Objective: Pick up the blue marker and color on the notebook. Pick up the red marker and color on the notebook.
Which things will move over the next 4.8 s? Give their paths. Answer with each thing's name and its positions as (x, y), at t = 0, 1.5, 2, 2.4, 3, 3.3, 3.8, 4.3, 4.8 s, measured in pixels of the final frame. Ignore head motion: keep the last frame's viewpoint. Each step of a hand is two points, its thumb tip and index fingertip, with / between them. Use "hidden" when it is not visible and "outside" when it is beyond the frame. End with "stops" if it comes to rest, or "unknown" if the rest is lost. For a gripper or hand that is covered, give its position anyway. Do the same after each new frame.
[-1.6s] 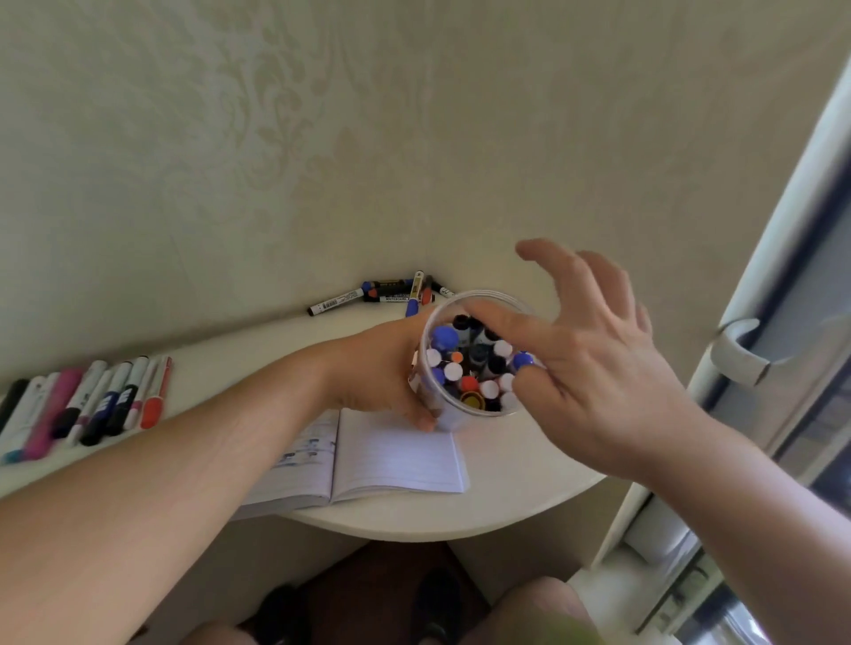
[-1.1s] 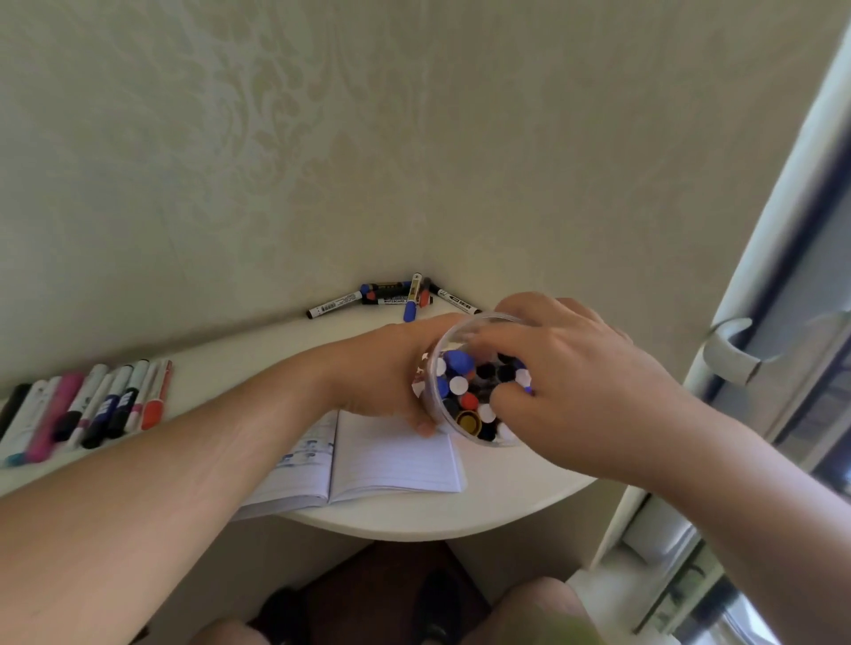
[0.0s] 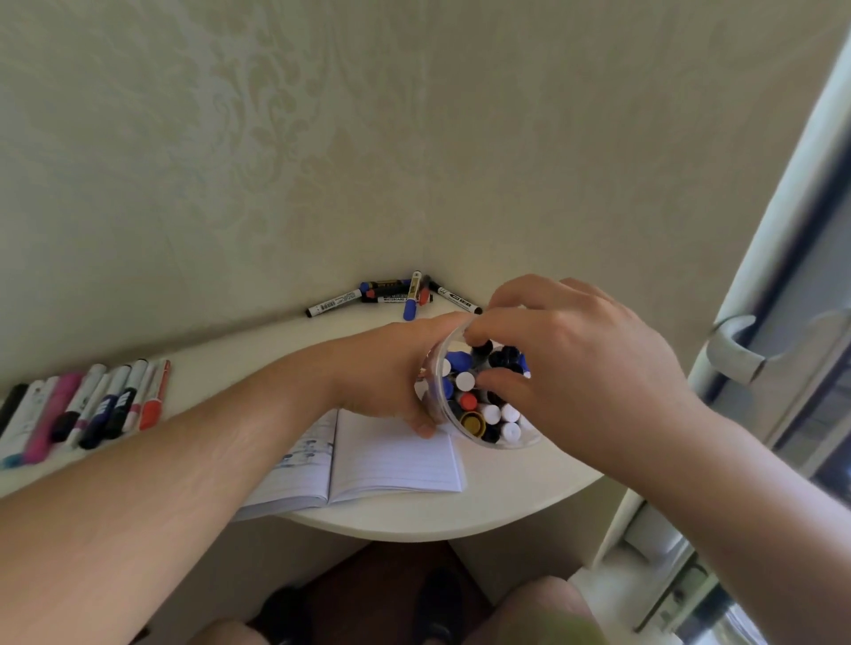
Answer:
clear plastic jar of markers: (484, 380) (481, 365) (486, 376) (491, 341) (495, 350) (498, 343) (517, 295) (526, 310) (530, 306)
left hand: (438, 434)/(485, 342) (438, 435)/(485, 327) (462, 407)/(488, 320) (470, 387)/(472, 297) (493, 405)/(507, 292) (484, 392)/(481, 292) (533, 334)/(503, 273) (532, 362)/(517, 288) (333, 324)/(341, 330)
right hand: (490, 381)/(476, 357) (475, 499)/(505, 272) (452, 431)/(497, 284) (466, 387)/(496, 257) (473, 396)/(506, 268) (471, 413)/(561, 242) (516, 283)/(586, 232) (537, 310)/(556, 261) (389, 316)/(395, 316)

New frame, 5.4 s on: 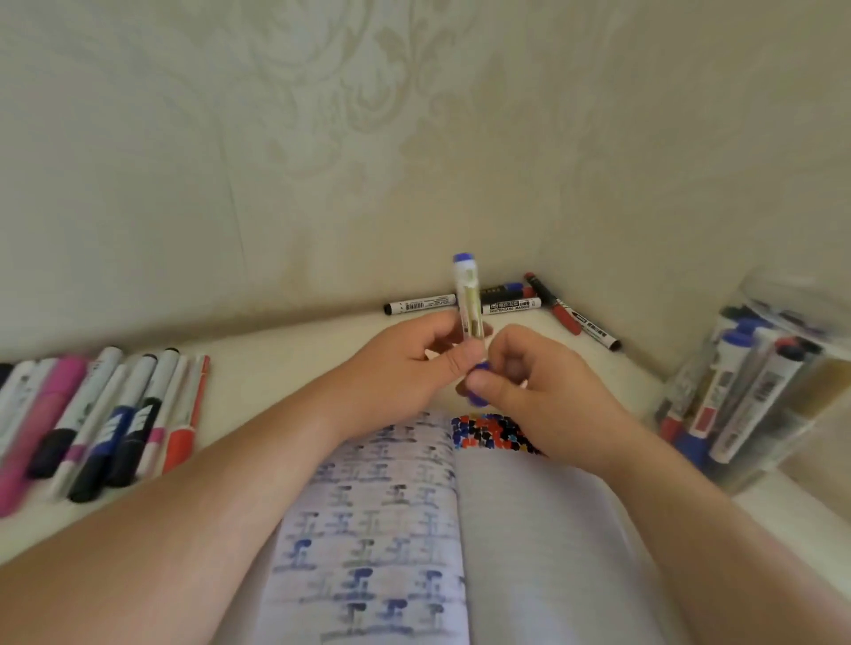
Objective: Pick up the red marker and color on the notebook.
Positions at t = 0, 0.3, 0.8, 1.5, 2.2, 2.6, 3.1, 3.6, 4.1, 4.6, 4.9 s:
white and gold marker with blue cap: (471, 323) (507, 340) (703, 367) (577, 358) (555, 362) (552, 365) (554, 366) (551, 366) (482, 314) (476, 320) (445, 332)
left hand: (477, 339)/(488, 343) (496, 358)/(507, 357) (523, 460)/(528, 408) (435, 481)/(466, 401) (416, 472)/(454, 397) (416, 469)/(454, 395) (419, 464)/(453, 392) (414, 470)/(453, 390) (395, 348)/(409, 326) (388, 348)/(404, 325) (397, 351)/(415, 326)
right hand: (468, 372)/(494, 379) (483, 348)/(481, 326) (608, 352)/(632, 367) (510, 375)/(540, 374) (505, 378)/(533, 386) (510, 380)/(536, 386) (507, 379)/(536, 386) (507, 382)/(532, 386) (488, 299)/(463, 309) (492, 312)/(493, 318) (462, 315)/(462, 324)

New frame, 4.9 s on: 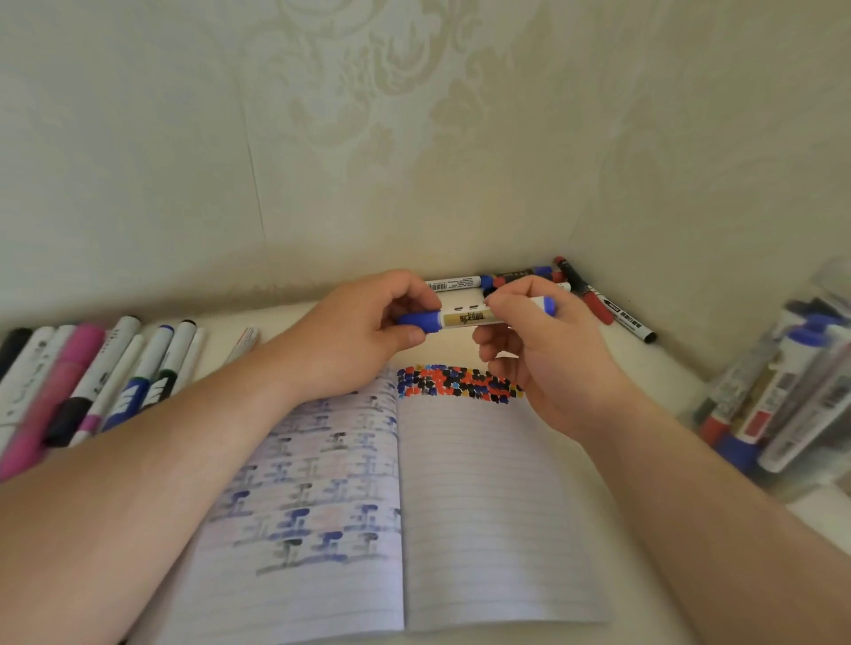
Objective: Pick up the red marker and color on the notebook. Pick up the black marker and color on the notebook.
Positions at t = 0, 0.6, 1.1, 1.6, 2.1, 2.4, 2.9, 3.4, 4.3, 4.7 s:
white and gold marker with blue cap: (475, 315) (459, 309) (394, 330) (281, 332) (229, 372) (227, 349) stops
dark marker with red cap: (584, 291) (584, 291) (584, 291) (584, 291) (585, 289) (594, 319) (541, 303) (517, 334) (583, 364) (580, 367)
left hand: (419, 333)/(440, 308) (412, 317)/(425, 272) (371, 328)/(379, 325) (273, 350)/(299, 320) (269, 326)/(309, 336) (357, 317)/(378, 311) (475, 332)/(484, 307) (476, 346)/(467, 343) (464, 442)/(477, 392) (463, 441)/(479, 396)
right hand: (491, 297)/(491, 307) (489, 305)/(475, 302) (563, 331)/(570, 299) (575, 331)/(573, 327) (576, 326)/(576, 307) (572, 332)/(577, 316) (501, 300)/(516, 283) (463, 316)/(504, 333) (526, 371)/(551, 382) (524, 377)/(547, 387)

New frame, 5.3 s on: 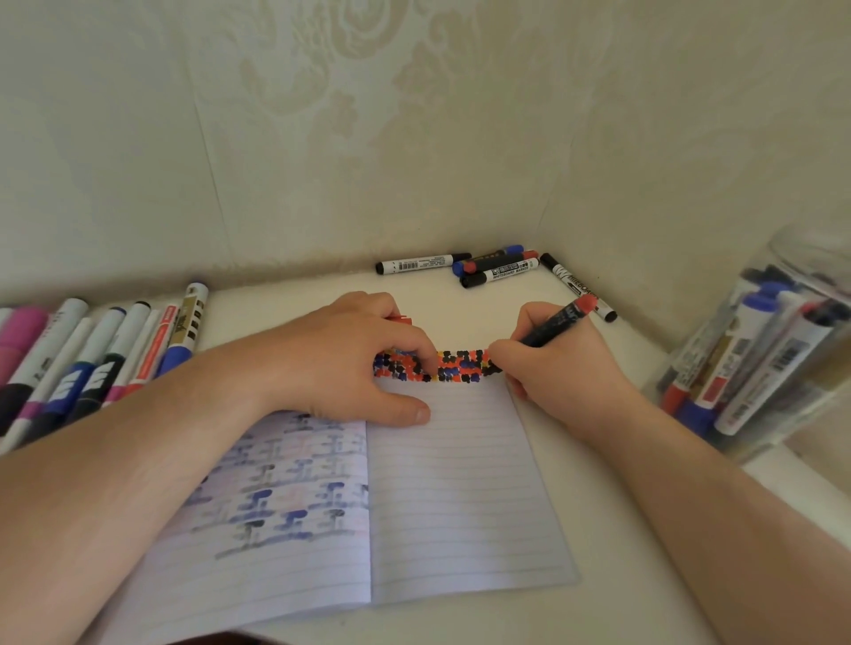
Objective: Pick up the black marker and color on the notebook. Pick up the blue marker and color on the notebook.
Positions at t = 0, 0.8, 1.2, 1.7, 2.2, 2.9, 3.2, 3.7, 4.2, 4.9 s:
dark marker with red cap: (547, 331) (548, 315) (512, 319) (489, 317) (478, 315) (449, 327) (432, 309) (375, 277) (103, 301) (79, 307)
white marker with black cap: (576, 286) (576, 286) (576, 286) (576, 286) (576, 286) (576, 286) (558, 273) (572, 298) (511, 267) (487, 316)
left hand: (435, 417)/(447, 366) (408, 325)/(422, 315) (418, 333)/(434, 324) (410, 327)/(428, 318) (421, 326)/(430, 327) (419, 328)/(430, 324) (407, 302)/(407, 318) (361, 272)/(356, 280) (76, 320)/(93, 293) (453, 330)/(441, 298)
right hand: (499, 352)/(521, 358) (501, 308)/(520, 310) (530, 317)/(500, 313) (503, 303)/(524, 318) (495, 308)/(503, 314) (469, 320)/(460, 336) (554, 314)/(570, 287) (567, 306)/(564, 298) (505, 293)/(479, 302) (453, 320)/(451, 312)

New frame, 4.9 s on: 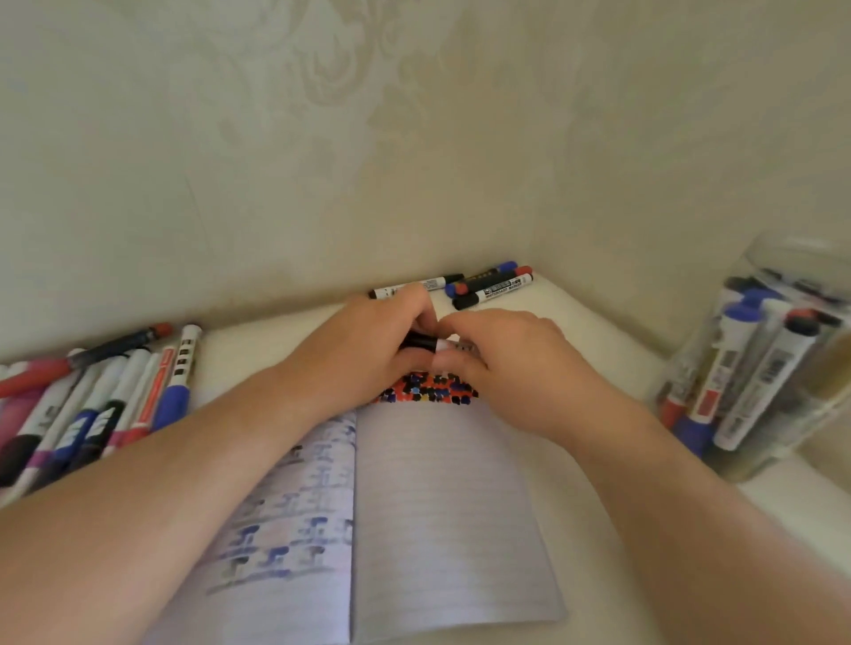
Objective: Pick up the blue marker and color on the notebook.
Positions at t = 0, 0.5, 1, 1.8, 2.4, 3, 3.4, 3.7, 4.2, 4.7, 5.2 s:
white marker with black cap: (455, 346) (427, 350) (509, 317) (564, 356) (555, 354) (553, 356) (553, 353) (528, 342) (494, 341) (487, 336) (471, 344)
left hand: (440, 355)/(426, 325) (419, 364)/(415, 349) (408, 339)/(394, 333) (432, 433)/(419, 364) (432, 433)/(422, 366) (433, 432)/(419, 365) (435, 427)/(419, 364) (420, 403)/(414, 354) (423, 401)/(412, 352) (427, 394)/(411, 354) (428, 392)/(413, 351)
right hand: (437, 346)/(437, 338) (414, 345)/(427, 356) (525, 328)/(486, 296) (499, 377)/(523, 381) (498, 374)/(530, 381) (495, 375)/(526, 382) (495, 373)/(522, 379) (468, 349)/(489, 334) (503, 333)/(457, 336) (501, 329)/(493, 331) (472, 345)/(470, 337)

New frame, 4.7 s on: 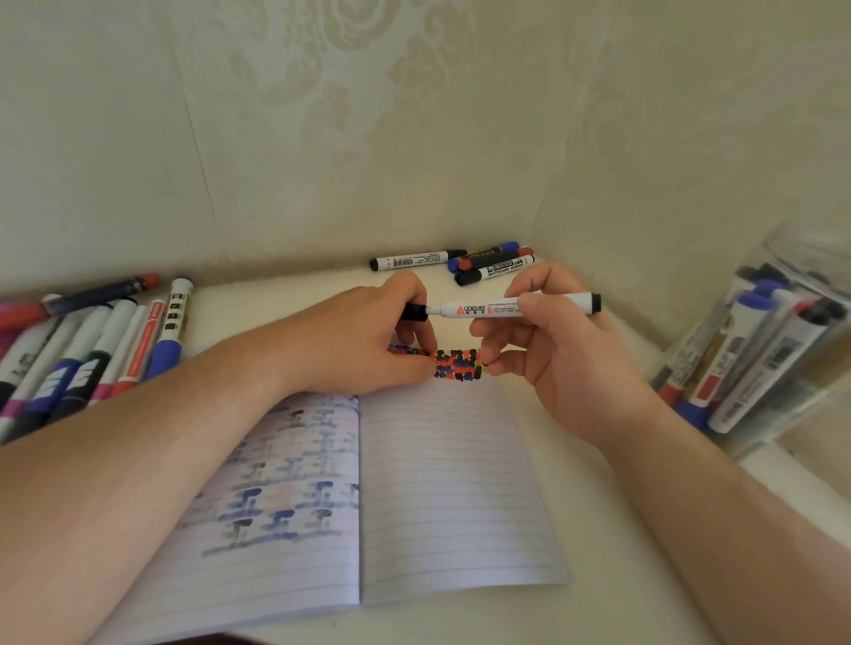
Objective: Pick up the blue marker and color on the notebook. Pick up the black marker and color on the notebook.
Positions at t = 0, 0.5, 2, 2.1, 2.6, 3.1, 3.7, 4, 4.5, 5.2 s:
white marker with black cap: (505, 309) (489, 316) outside outside outside hidden hidden hidden hidden hidden
white marker with black cap and bold print: (496, 269) (496, 269) (496, 269) (496, 269) (496, 269) (496, 269) (492, 288) (461, 286) (469, 324) (582, 323)
left hand: (434, 365)/(422, 323) (435, 363)/(423, 320) (458, 376)/(455, 359) (465, 375)/(468, 361) (463, 384)/(469, 370) (465, 374)/(472, 365) (430, 303)/(454, 311) (442, 283)/(438, 283) (461, 316)/(432, 319) (455, 398)/(459, 371)
right hand: (518, 303)/(511, 304) (489, 316)/(488, 309) outside outside outside (698, 269)/(676, 242) (494, 295)/(472, 286) (459, 291)/(446, 288) (449, 327)/(469, 318) (519, 328)/(527, 320)

